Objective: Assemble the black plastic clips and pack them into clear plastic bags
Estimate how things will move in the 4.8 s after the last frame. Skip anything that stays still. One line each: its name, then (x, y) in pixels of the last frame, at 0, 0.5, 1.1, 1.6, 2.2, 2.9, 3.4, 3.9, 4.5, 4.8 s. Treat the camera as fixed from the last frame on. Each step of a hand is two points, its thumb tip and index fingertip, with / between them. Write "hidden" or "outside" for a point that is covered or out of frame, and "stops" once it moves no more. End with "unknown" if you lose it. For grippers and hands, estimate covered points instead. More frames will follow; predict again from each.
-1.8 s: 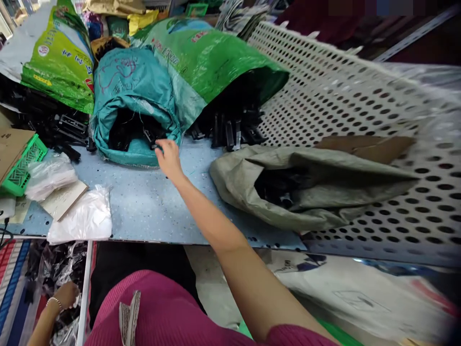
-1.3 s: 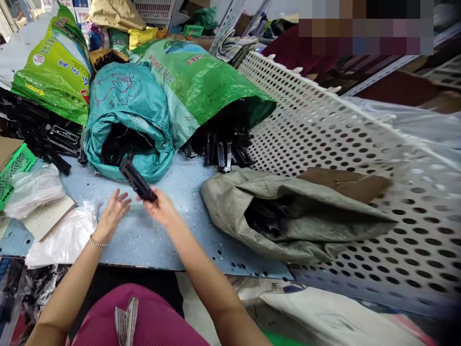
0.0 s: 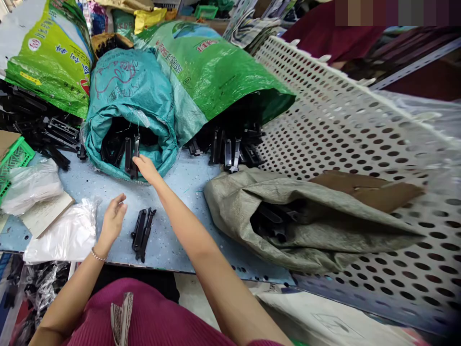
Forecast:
black plastic clip: (133, 154) (123, 217) (131, 224) (135, 238) stops
black plastic clip: hidden hidden hidden (129, 158) (139, 159) (112, 215) (124, 224) (123, 233) stops
black plastic clip: hidden hidden hidden hidden hidden (110, 155) (108, 155) (97, 201) (103, 209) (117, 226)
left hand: (128, 201)/(127, 192) (128, 201)/(129, 204) (136, 215)/(130, 203) (119, 169)/(116, 157) (139, 152)/(148, 161) (117, 199)/(119, 198) (126, 215)/(121, 203) (106, 188)/(105, 180) (105, 191)/(105, 193) (117, 215)/(114, 210)
right hand: (132, 157)/(131, 166) (130, 178)/(133, 190) (113, 151)/(124, 156) (129, 166)/(133, 172) (170, 168)/(162, 167) (121, 214)/(123, 220) (112, 153)/(116, 153) (119, 197)/(121, 202) (109, 226)/(119, 225) (110, 145)/(115, 138)

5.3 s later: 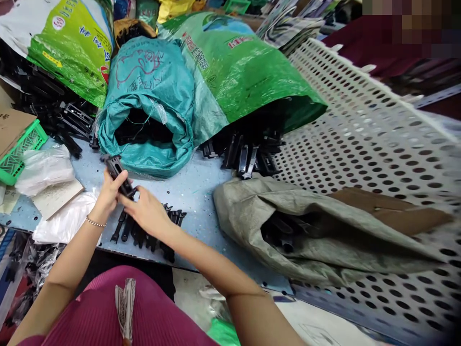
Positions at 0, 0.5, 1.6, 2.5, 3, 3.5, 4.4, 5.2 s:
black plastic clip: (122, 226) (122, 226) (122, 226) (122, 226) (122, 226) (127, 218) (88, 222) (76, 260)
black plastic clip: (120, 178) (119, 199) (121, 216) (97, 234) (75, 248) hidden hidden hidden
clear plastic bag: hidden hidden (82, 219) (79, 222) (75, 245) hidden hidden hidden
clear plastic bag: hidden hidden hidden hidden hidden hidden (78, 225) (82, 235)
left hand: (125, 172)/(117, 164) (126, 187)/(125, 192) (95, 226)/(95, 223) (68, 226)/(78, 207) (74, 297)/(86, 274) unknown
right hand: (127, 205)/(121, 193) (126, 181)/(126, 193) (132, 228)/(129, 219) (103, 245)/(98, 256) (89, 269)/(88, 272) (131, 225)/(133, 211) (98, 224)/(97, 218) (95, 247)/(93, 240)

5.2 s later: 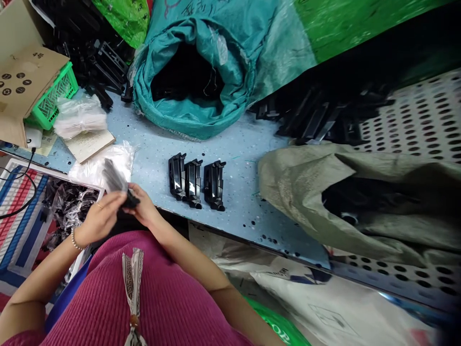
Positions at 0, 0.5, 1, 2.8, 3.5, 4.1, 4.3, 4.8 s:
black plastic clip: (193, 183) (193, 183) (193, 183) (169, 178) (142, 146) (129, 181) (129, 176) (127, 180)
black plastic clip: (177, 176) (179, 178) (160, 158) hidden hidden hidden hidden hidden
clear plastic bag: (115, 178) (65, 260) hidden hidden hidden hidden hidden hidden
clear plastic bag: hidden hidden hidden hidden (112, 171) (108, 172) (116, 167) (125, 175)
left hand: (111, 205)/(123, 190) (89, 246)/(86, 246) (116, 186)/(117, 183) unknown
right hand: (126, 192)/(123, 186) (176, 173)/(159, 167) (162, 169)/(155, 165) (182, 178)/(177, 175) (140, 160)/(133, 165) (129, 187)/(123, 191) (128, 185)/(124, 188) (129, 189)/(129, 195)

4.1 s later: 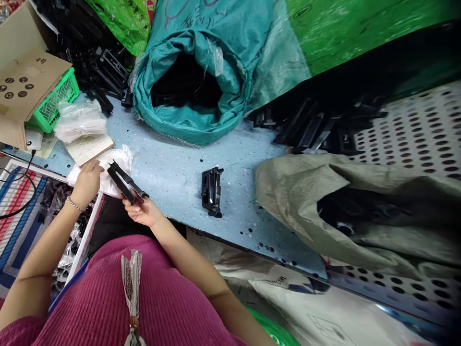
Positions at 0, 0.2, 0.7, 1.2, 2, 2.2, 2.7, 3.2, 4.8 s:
black plastic clip: (212, 191) (212, 191) (212, 191) (211, 195) (154, 169) (146, 158) (121, 186) (134, 182) hidden
black plastic clip: (128, 185) (127, 180) (126, 184) (51, 264) hidden hidden hidden hidden hidden
clear plastic bag: (107, 175) (114, 170) (123, 178) (50, 266) hidden hidden hidden hidden hidden
left hand: (98, 170)/(107, 166) (109, 186)/(124, 171) (115, 206)/(129, 194) (67, 241)/(67, 245) (125, 175)/(119, 178) (116, 174)/(110, 173) (102, 175)/(110, 157) (110, 203)/(118, 191) (96, 224)/(98, 226)
right hand: (127, 190)/(121, 194) (126, 188)/(122, 191) (128, 193)/(127, 199) (197, 180)/(187, 174) (157, 179)/(152, 181) (145, 169)/(139, 175) (127, 196)/(123, 202) (132, 193)/(128, 197) (142, 197)/(140, 195)

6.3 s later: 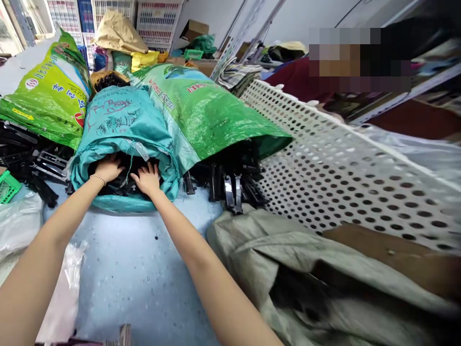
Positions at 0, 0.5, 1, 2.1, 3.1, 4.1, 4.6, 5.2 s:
black plastic clip: hidden (130, 218) (115, 335) outside stops
black plastic clip: hidden hidden hidden (108, 216) (91, 280) outside stops
black plastic clip: hidden hidden hidden hidden hidden (94, 248) (86, 261) (110, 294)
left hand: (123, 167)/(121, 161) (105, 198)/(100, 181) (118, 296)/(126, 262) (122, 271)/(117, 245) (97, 258)/(96, 263) (113, 264)/(94, 234) (98, 261)/(85, 233) (103, 272)/(102, 261)
right hand: (132, 173)/(137, 170) (134, 210)/(131, 200) (134, 282)/(130, 250) (120, 197)/(116, 202) (97, 229)/(101, 230) (107, 260)/(111, 261) (100, 271)/(108, 280) (103, 218)/(109, 206)

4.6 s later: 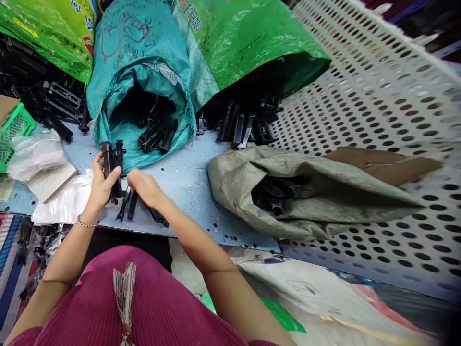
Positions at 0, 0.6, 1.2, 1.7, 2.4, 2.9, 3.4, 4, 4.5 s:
black plastic clip: (112, 168) (127, 204) (130, 208) stops
black plastic clip: hidden (122, 157) (119, 176) (119, 185) (115, 184) (113, 177) (126, 198) (129, 193) (131, 188)
black plastic clip: hidden hidden hidden hidden hidden (149, 135) (151, 126) (128, 176) (112, 185)
left hand: (121, 168)/(107, 153) (121, 188)/(118, 185) (123, 181)/(122, 157) (127, 190)/(119, 160) (121, 185)/(120, 165) (112, 174)/(116, 169) (124, 194)/(119, 185) (130, 174)/(132, 173) (111, 175)/(117, 178)
right hand: (124, 173)/(128, 186) (118, 151)/(123, 143) (133, 159)/(136, 167) (136, 158)/(136, 175) (130, 162)/(136, 173) (115, 201)/(124, 201) (140, 134)/(143, 131) (137, 172)/(136, 166) (124, 196)/(127, 206)

